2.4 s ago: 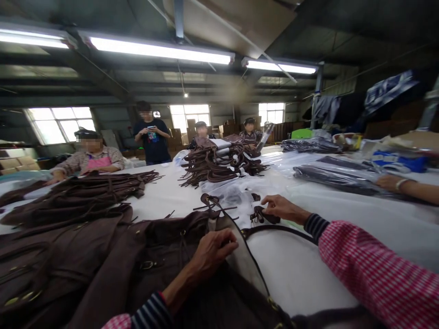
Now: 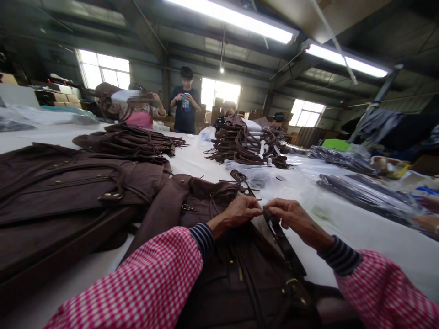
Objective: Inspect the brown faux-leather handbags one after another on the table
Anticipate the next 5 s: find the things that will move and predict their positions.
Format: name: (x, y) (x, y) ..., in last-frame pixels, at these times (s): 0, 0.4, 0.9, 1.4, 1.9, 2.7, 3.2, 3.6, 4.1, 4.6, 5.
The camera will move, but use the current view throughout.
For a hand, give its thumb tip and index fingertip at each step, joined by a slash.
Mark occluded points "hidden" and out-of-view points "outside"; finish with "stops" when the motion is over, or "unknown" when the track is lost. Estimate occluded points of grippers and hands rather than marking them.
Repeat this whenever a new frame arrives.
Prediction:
brown faux-leather handbag: (226, 256) (226, 257) (226, 257) (226, 256) (226, 256) (227, 257) (227, 256) (227, 254) (226, 253) (221, 220) (209, 201)
bundled brown shoulder strap with white band: (279, 233) (277, 234) (278, 235) (278, 234) (278, 236) (285, 231) (277, 231) (278, 232) (274, 232) (266, 220) (252, 212)
left hand: (264, 213)/(259, 216) (262, 214)/(259, 216) (260, 217)/(260, 216) (260, 217)/(261, 217) (260, 220)/(260, 220) (261, 217)/(258, 219) (260, 216)/(257, 219) (260, 216)/(257, 217) (258, 214)/(255, 217) (258, 210)/(252, 210) (252, 186)/(239, 191)
right hand: (268, 210)/(265, 211) (265, 212)/(260, 211) (260, 212)/(261, 211) (263, 209)/(265, 208) (263, 208)/(261, 208) (271, 211)/(279, 220) (263, 209)/(266, 203) (265, 209)/(264, 198) (264, 214)/(256, 202) (258, 206)/(258, 202) (246, 196)/(248, 195)

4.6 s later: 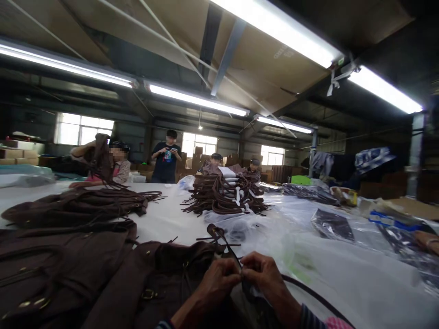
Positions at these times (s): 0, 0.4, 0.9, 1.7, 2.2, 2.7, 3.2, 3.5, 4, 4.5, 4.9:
brown faux-leather handbag: (199, 306) (183, 279) (189, 263) outside outside (211, 328) outside outside outside outside outside
bundled brown shoulder strap with white band: (253, 292) (235, 284) (237, 282) (249, 289) (251, 294) (250, 290) (250, 300) (246, 301) (246, 299) (245, 297) (243, 293)
left hand: (242, 279)/(236, 281) (231, 247)/(219, 255) (235, 253)/(220, 258) (239, 265)/(234, 271) (241, 280)/(238, 283) (238, 263)/(232, 270) (237, 269)/(232, 273) (235, 273)/(233, 275) (237, 272)/(234, 275) (234, 267)/(232, 273) (235, 266)/(233, 273)
right hand: (241, 273)/(241, 266) (227, 261)/(229, 259) (229, 269)/(227, 265) (237, 260)/(239, 256) (238, 256)/(238, 258) (237, 254)/(237, 262) (235, 260)/(237, 270) (234, 264)/(236, 276) (234, 266)/(235, 278) (232, 262)/(235, 273) (234, 260)/(237, 270)

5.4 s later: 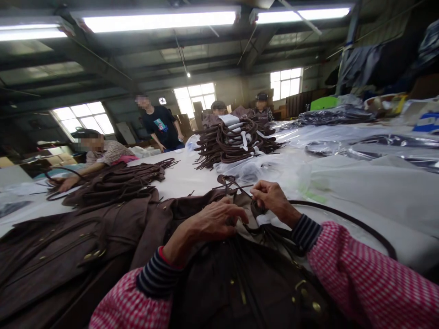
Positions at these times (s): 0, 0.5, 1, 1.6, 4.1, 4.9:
brown faux-leather handbag: (223, 265) (221, 259) (234, 275) (229, 276) (233, 232) (227, 214)
bundled brown shoulder strap with white band: (263, 216) (259, 223) (265, 214) (274, 205) hidden hidden
left hand: (232, 231)/(246, 228) (239, 239)/(246, 237) (223, 238)/(223, 244) (221, 238)/(226, 250) (239, 176)/(237, 178) (224, 164)/(225, 174)
right hand: (249, 191)/(253, 196) (252, 211)/(254, 215) (273, 227)/(263, 213) (274, 209)/(270, 197) (254, 225)/(256, 232) (228, 174)/(226, 175)

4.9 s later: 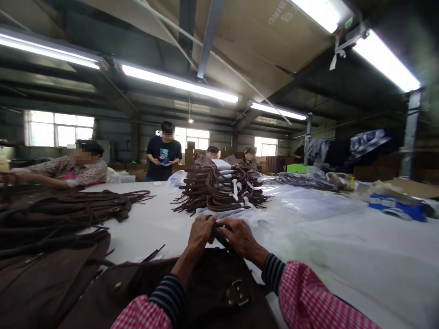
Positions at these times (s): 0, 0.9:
brown faux-leather handbag: (209, 297) (214, 288)
left hand: (216, 213)/(215, 228) (235, 231)/(223, 241)
right hand: (220, 228)/(217, 229) (241, 277)/(238, 272)

